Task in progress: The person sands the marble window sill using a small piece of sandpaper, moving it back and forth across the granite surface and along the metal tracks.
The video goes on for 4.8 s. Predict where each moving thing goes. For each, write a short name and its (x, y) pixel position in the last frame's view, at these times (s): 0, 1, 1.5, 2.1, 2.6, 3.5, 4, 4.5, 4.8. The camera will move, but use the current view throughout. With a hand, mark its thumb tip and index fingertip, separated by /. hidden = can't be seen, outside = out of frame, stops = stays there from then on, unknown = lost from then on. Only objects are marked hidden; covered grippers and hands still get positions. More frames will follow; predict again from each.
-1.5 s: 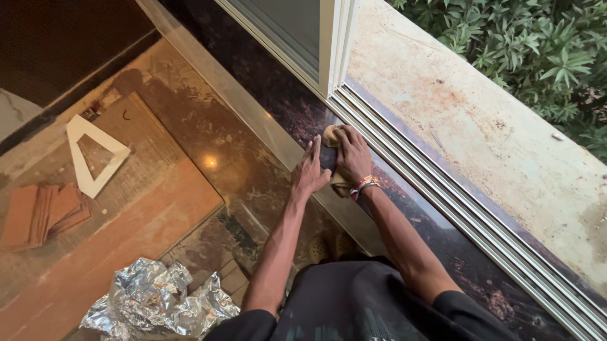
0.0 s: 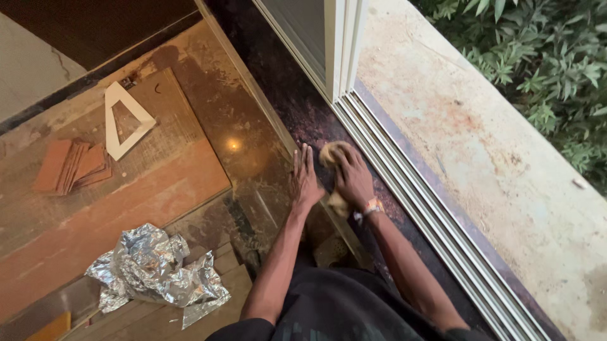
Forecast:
tan cloth-like sanding piece: (331, 158) (314, 132) (315, 134) (314, 130) (310, 124) (299, 138) (309, 124) (306, 107) (312, 123)
left hand: (329, 182)/(308, 144) (334, 59)/(322, 28) (329, 51)/(325, 33) (335, 57)/(325, 36) (356, 23)/(335, 26) (307, 79)/(305, 62) (303, 122)/(296, 101) (301, 118)/(297, 104) (291, 124)/(284, 103)
right hand: (336, 167)/(334, 150) (320, 137)/(317, 123) (322, 141)/(321, 127) (318, 135)/(319, 121) (316, 127)/(315, 114) (303, 108)/(304, 90) (316, 129)/(312, 114) (312, 114)/(308, 96) (318, 130)/(316, 115)

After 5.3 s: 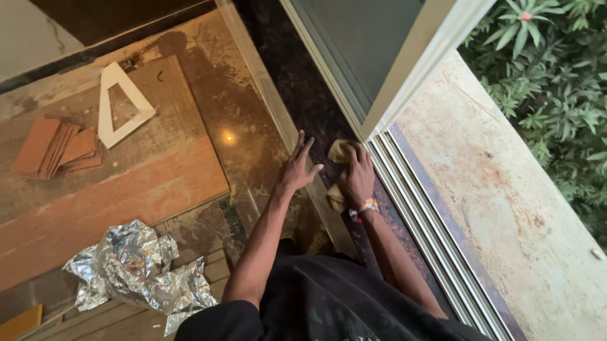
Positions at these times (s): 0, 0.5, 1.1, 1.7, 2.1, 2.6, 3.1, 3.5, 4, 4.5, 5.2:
tan cloth-like sanding piece: (339, 156) (338, 154) (304, 97) (301, 116) (282, 72) (285, 78) (277, 40) (276, 40) (263, 12) outside outside
left hand: (321, 165)/(310, 135) (311, 149)/(295, 113) (298, 119)/(295, 88) (292, 114)/(295, 92) (282, 110)/(289, 86) (271, 75)/(270, 53) (274, 59)/(271, 35) (269, 43)/(267, 24) (262, 28)/(262, 7) (263, 23)/outside outside
right hand: (348, 167)/(346, 145) (346, 167)/(346, 145) (311, 105)/(313, 84) (307, 127)/(306, 107) (285, 74)/(286, 58) (290, 87)/(290, 66) (280, 47)/(280, 27) (281, 49)/(281, 27) (268, 21)/(271, 0) outside outside

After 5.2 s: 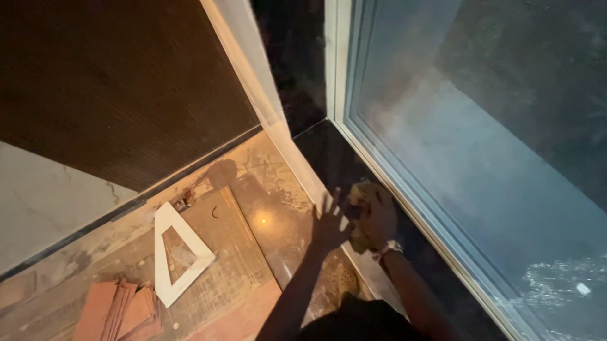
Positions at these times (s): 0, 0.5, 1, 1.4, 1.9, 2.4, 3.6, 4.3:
tan cloth-like sanding piece: (359, 199) (348, 180) (336, 164) (331, 156) (323, 141) (327, 148) stops
white-framed sliding mesh screen: (488, 152) (488, 152) (477, 88) (470, 74) (455, 55) (503, 96) (494, 182) (494, 182)
left hand: (353, 222)/(346, 195) (329, 142)/(313, 125) outside outside outside outside outside outside
right hand: (367, 205)/(366, 188) (354, 187)/(352, 168) (343, 168)/(343, 154) (339, 159)/(336, 147) (329, 144)/(328, 132) (332, 150)/(334, 138) (337, 149)/(338, 138) (332, 149)/(336, 137)

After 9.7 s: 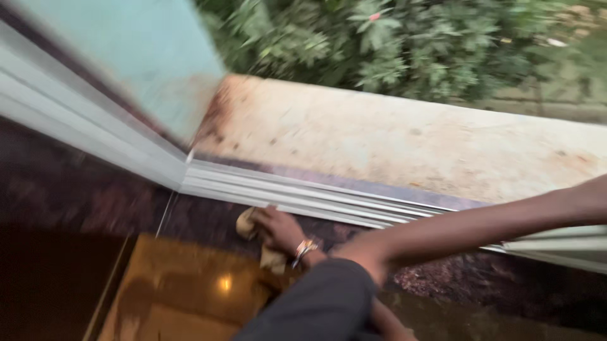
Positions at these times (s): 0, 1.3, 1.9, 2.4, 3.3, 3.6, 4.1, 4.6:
tan cloth-like sanding piece: (250, 227) (240, 239) (225, 191) (220, 200) (291, 206) (266, 197) (291, 208) (344, 211)
white-framed sliding glass pane: (564, 245) hidden hidden hidden hidden hidden (504, 241) (504, 241)
white-framed sliding glass pane: (569, 234) hidden hidden hidden hidden hidden (505, 228) (505, 228)
left hand: (599, 208)/outside (217, 242)/(198, 229) (216, 242)/(199, 231) (213, 243)/(193, 230) (219, 240)/(199, 228) (222, 237)/(200, 226) (226, 232)/(203, 225) (227, 185)/(203, 173)
right hand: (260, 232)/(252, 218) (245, 238)/(237, 228) (226, 178)/(220, 168) (189, 169)/(191, 163) (275, 186)/(279, 181) (248, 179)/(253, 174) (271, 183)/(275, 177) (333, 191)/(332, 183)

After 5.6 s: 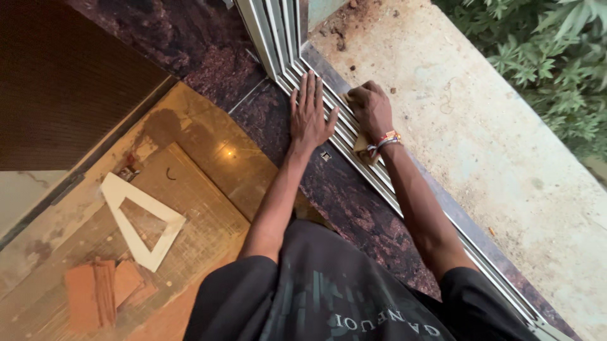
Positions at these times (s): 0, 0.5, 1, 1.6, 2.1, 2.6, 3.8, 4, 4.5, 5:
tan cloth-like sanding piece: (361, 140) (366, 131) (339, 113) (338, 87) (319, 95) (313, 61) (321, 103) (315, 42) (319, 37) (351, 129)
left hand: (336, 106)/(316, 76) (318, 96)/(315, 66) (315, 85)/(309, 55) (309, 82)/(305, 66) stops
right hand: (350, 101)/(350, 97) (367, 122)/(359, 108) (321, 70)/(311, 61) (342, 93)/(336, 84) (308, 51)/(306, 47) (313, 64)/(311, 56) (308, 58)/(303, 50) (318, 48)/(312, 40) (317, 48)/(314, 41) (350, 105)/(344, 96)

